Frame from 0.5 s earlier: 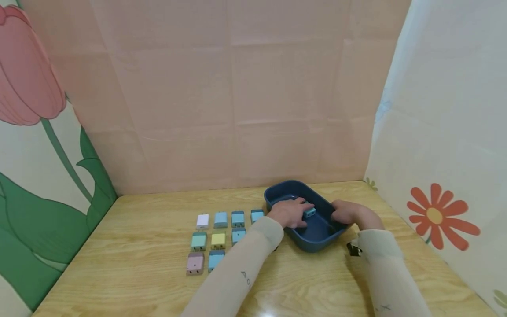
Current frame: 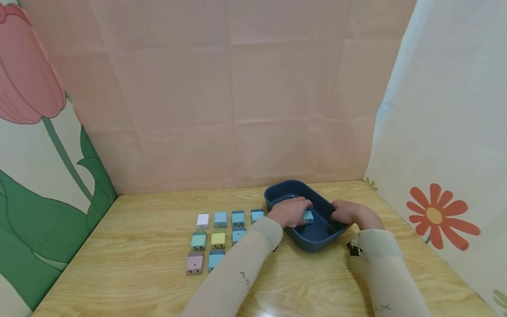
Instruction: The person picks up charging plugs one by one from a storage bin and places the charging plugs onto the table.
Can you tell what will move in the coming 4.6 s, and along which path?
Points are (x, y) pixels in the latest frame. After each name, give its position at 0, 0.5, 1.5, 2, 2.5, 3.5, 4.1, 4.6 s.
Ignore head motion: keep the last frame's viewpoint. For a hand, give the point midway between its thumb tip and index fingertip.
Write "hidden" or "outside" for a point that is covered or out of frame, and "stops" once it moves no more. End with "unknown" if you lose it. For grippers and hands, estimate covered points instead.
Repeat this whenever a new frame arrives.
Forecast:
light blue charging plug: (308, 217) (308, 216) (309, 212) (309, 206) (293, 207) (266, 228) (263, 241) hidden
left hand: (323, 215) (321, 216) (323, 213) (324, 206) (309, 206) (282, 228) (280, 242) unknown

